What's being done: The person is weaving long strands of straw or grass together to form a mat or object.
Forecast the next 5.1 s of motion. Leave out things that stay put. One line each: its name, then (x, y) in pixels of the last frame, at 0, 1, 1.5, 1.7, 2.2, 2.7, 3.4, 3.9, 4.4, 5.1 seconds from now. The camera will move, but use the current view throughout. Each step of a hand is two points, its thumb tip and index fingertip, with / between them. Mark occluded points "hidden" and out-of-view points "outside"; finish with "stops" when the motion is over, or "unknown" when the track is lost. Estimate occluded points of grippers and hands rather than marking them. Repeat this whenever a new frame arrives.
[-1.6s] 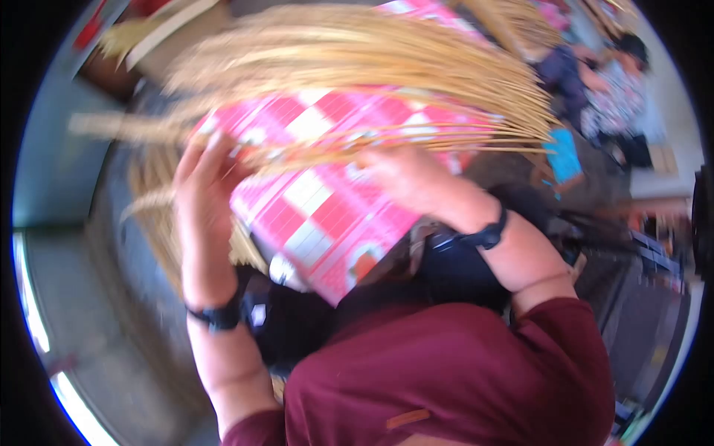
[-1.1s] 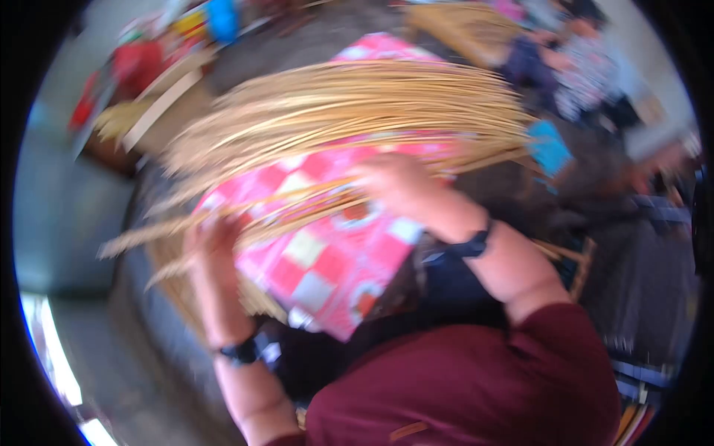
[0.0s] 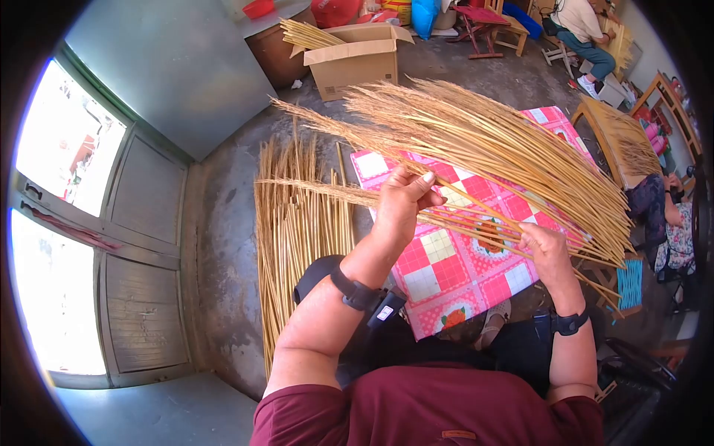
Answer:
dry reed stalk with plume: (452, 187) (499, 173) hidden hidden hidden hidden hidden hidden hidden hidden
left hand: (430, 175)/(431, 170) (427, 181)/(426, 169) (434, 190)/(438, 184) (443, 189)/(446, 183) (458, 185)/(460, 176) (428, 168)/(432, 153) unknown
right hand: (526, 236)/(521, 225) (523, 193)/(519, 181) (492, 189)/(496, 174) (525, 213)/(528, 204) (531, 212)/(535, 199) (514, 187)/(514, 187) (524, 211)/(518, 200) (511, 204)/(498, 190) (498, 208)/(491, 199) (462, 201)/(460, 201)

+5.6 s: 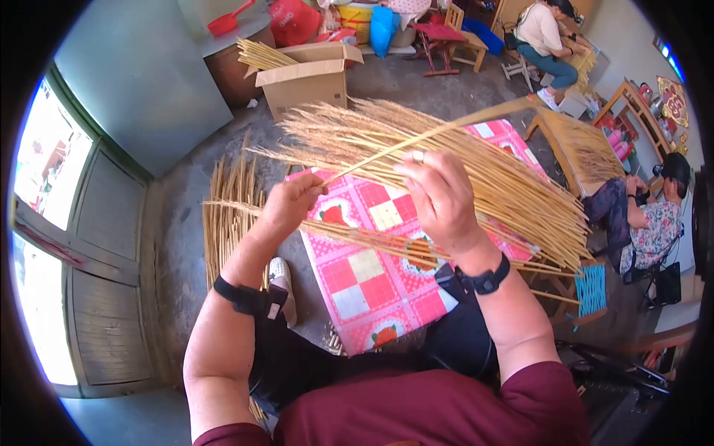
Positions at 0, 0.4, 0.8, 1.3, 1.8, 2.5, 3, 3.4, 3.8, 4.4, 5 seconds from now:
dry reed stalk with plume: (390, 149) (405, 141) (439, 154) (439, 155) (429, 163) (426, 171) (431, 165) (432, 163) (433, 162) (427, 163) (423, 167)
left hand: (317, 189)/(324, 191) (384, 199)/(400, 207) (415, 211)/(432, 221) (421, 214)/(425, 209) (418, 215)/(419, 219) (416, 218)/(415, 228) (421, 251)/(419, 248) (418, 242)/(422, 245) (408, 225)/(408, 227) (414, 240)/(413, 241) (415, 244)/(415, 243)
right hand: (411, 173)/(409, 165) (423, 154)/(406, 151) (433, 157)/(425, 161) (431, 162)/(431, 172) (419, 173)/(422, 186) (416, 175)/(421, 188) (424, 167)/(423, 178) (429, 164)/(425, 171) (429, 164)/(427, 172) (422, 167)/(422, 176) (419, 171)/(420, 180)

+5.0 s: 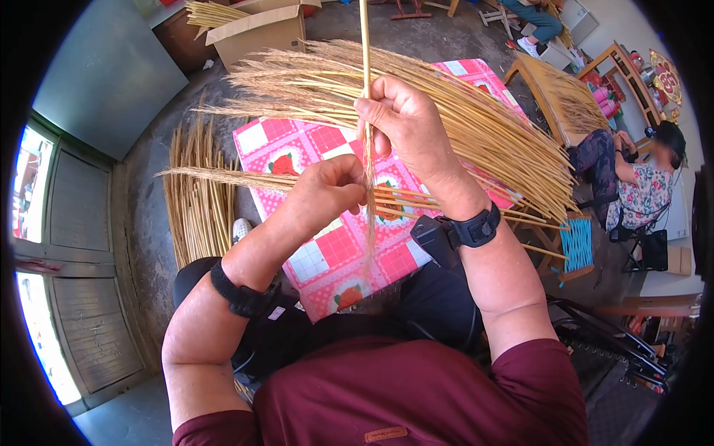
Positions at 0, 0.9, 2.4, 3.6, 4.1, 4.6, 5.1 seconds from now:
dry reed stalk with plume: (367, 95) (381, 85) (363, 102) (347, 115) (401, 79) (399, 77) (368, 94)
left hand: (365, 191)/(365, 190) (359, 169)/(362, 166) (360, 190)/(361, 191) (361, 192)/(364, 196) (348, 183)/(349, 188) (383, 196)/(382, 189) (363, 177)/(360, 177)
right hand: (358, 99)/(362, 111) (373, 88)/(374, 100) (353, 104)/(356, 113) (342, 122)/(346, 125) (399, 73)/(392, 87) (390, 76)/(386, 89) (362, 99)/(361, 114)

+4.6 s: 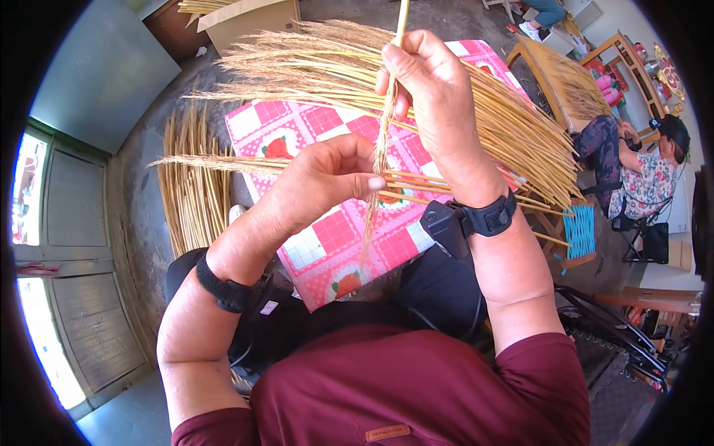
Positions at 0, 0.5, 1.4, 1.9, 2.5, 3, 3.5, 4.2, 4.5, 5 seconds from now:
dry reed stalk with plume: (397, 49) (363, 68) (360, 73) (354, 79) (349, 83) (354, 81) (349, 88) (345, 94) stops
left hand: (382, 178)/(380, 170) (359, 158)/(356, 158) (361, 160)/(368, 172) (363, 166)/(369, 177) (367, 177)/(370, 184) (366, 174)/(359, 180) (355, 183)/(344, 183) (344, 196)/(341, 195) (342, 204)/(340, 201) (335, 197)/(331, 195)
right hand: (387, 47)/(384, 61) (356, 73)/(357, 90) (353, 77)/(354, 94) (347, 83)/(344, 98) (341, 90)/(341, 101) (342, 89)/(346, 96) (335, 97)/(344, 100) (333, 101)/(341, 106) stops

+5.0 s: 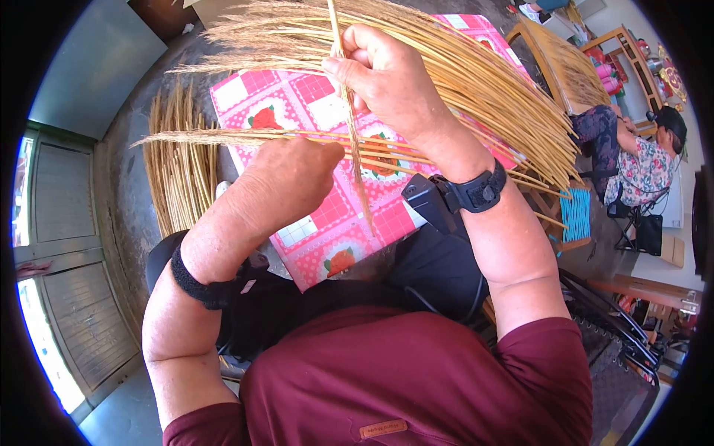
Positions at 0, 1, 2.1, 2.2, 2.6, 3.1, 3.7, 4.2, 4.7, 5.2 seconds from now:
dry reed stalk with plume: (338, 54) (357, 39) (369, 56) (367, 68) (356, 89) (354, 98) (366, 81) (385, 72) (371, 80) (374, 91)
left hand: (327, 167)/(323, 164) (335, 121)/(341, 123) (361, 181)/(364, 164) (361, 196)/(362, 176) (333, 229)/(333, 211) (328, 221)/(328, 204) (330, 220)/(329, 201) (331, 218)/(331, 201) (347, 207)/(345, 187) (350, 206)/(350, 183)
right hand: (326, 63)/(335, 65) (357, 21)/(341, 41) (364, 19)/(344, 39) (352, 28)/(336, 50) (330, 49)/(322, 75) (318, 59)/(314, 83) (348, 32)/(331, 65) (390, 8)/(358, 38) (378, 14)/(344, 49) (357, 29)/(332, 63)

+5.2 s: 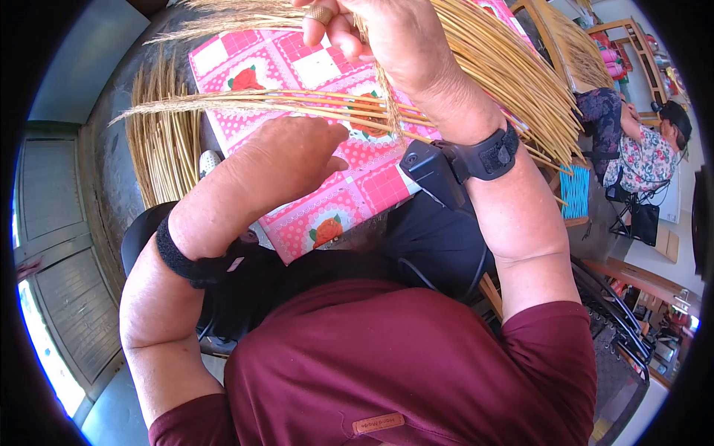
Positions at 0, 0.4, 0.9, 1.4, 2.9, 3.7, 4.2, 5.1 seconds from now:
dry reed stalk with plume: (363, 27) (356, 26) outside outside (294, 3) (286, 25) (290, 25) (318, 28)
left hand: (336, 168)/(336, 142) (349, 185)/(352, 160) (330, 108)/(322, 114) (363, 98)/(377, 107) (325, 83)/(316, 106) (342, 107)/(345, 126) (343, 99)/(343, 121) (349, 101)/(347, 126)
right hand: outside outside outside/(305, 11) outside (305, 46)/(315, 71) (323, 57)/(345, 89) (323, 68)/(343, 95) (344, 56)/(363, 87)

